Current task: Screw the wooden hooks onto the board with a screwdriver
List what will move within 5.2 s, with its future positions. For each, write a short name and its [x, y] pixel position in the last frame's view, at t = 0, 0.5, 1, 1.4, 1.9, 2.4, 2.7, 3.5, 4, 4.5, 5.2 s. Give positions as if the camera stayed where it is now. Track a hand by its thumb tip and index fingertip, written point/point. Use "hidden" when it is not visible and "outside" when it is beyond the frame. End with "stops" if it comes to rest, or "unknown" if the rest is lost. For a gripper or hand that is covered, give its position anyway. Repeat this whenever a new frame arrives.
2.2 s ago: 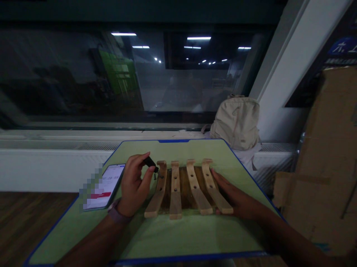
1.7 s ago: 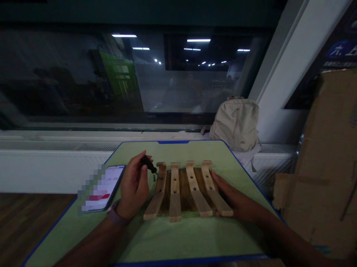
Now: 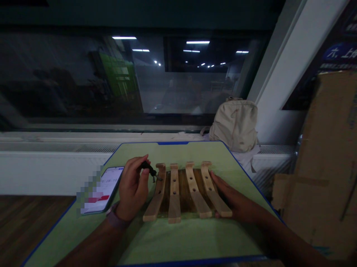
left hand: [146, 169]/[147, 156] [148, 169]/[149, 156] [147, 169]/[146, 161] [145, 166]/[146, 156] [147, 167]/[144, 155] [147, 168]/[146, 156] [145, 167]/[143, 154] [149, 168]/[146, 157] [149, 168]/[145, 158] [149, 167]/[146, 156] [146, 167]/[141, 152]

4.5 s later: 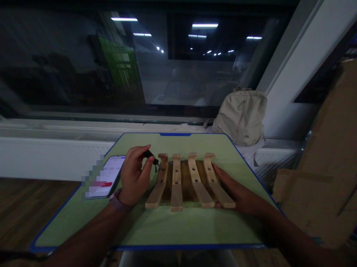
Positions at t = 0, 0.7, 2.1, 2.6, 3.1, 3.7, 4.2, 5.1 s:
left hand: [152, 157]/[148, 145] [148, 156]/[143, 141] [147, 155]/[141, 142] [148, 156]/[143, 144] [150, 155]/[147, 146] [147, 156]/[145, 143] [146, 156]/[144, 144] [150, 154]/[147, 144]

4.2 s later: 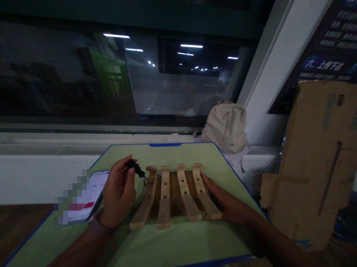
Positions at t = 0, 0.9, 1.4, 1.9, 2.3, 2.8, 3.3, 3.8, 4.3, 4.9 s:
wooden board with four hooks: [175, 195] [175, 195] [175, 194] [175, 183] [175, 184] [174, 189] [175, 193] [175, 197] [177, 195] [178, 195]
right hand: [206, 222]/[202, 173] [204, 219]/[202, 173] [203, 223]/[201, 174] [203, 216]/[202, 173] [203, 218]/[201, 175] [206, 232]/[200, 174] [208, 235]/[199, 173] [204, 227]/[200, 174] [205, 216]/[203, 175] [209, 220]/[204, 174]

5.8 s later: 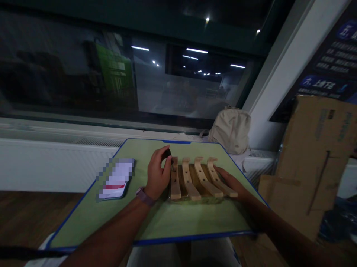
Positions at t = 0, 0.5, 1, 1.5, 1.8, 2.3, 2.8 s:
black-handled screwdriver: [168, 154] [169, 151] [175, 153] [167, 154] [170, 154] [167, 154] [168, 159]
left hand: [169, 156]/[170, 147] [173, 152]/[172, 146] [179, 148]/[176, 144] [168, 149]/[164, 144] [173, 154]/[172, 148] [167, 151]/[164, 142] [166, 159]/[168, 149]
right hand: [215, 183]/[210, 166] [215, 188]/[210, 166] [213, 181]/[208, 167] [209, 168]/[204, 171] [209, 171]/[202, 172] [204, 167]/[205, 170] [206, 167]/[207, 170]

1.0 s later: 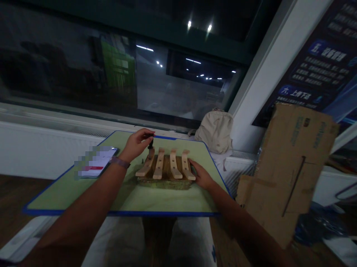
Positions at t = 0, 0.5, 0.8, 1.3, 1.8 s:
black-handled screwdriver: [151, 142] [144, 143] [146, 143] [144, 143] [142, 146]
wooden board with four hooks: [167, 168] [165, 172] [164, 174] [165, 174] [168, 176]
left hand: [154, 138]/[153, 135] [145, 139]/[143, 135] [148, 143]/[149, 138] [144, 140]/[142, 133] [141, 146]/[143, 138]
right hand: [188, 173]/[186, 160] [187, 162]/[182, 165] [186, 165]/[180, 165] [183, 161]/[184, 163] [184, 161]/[185, 163]

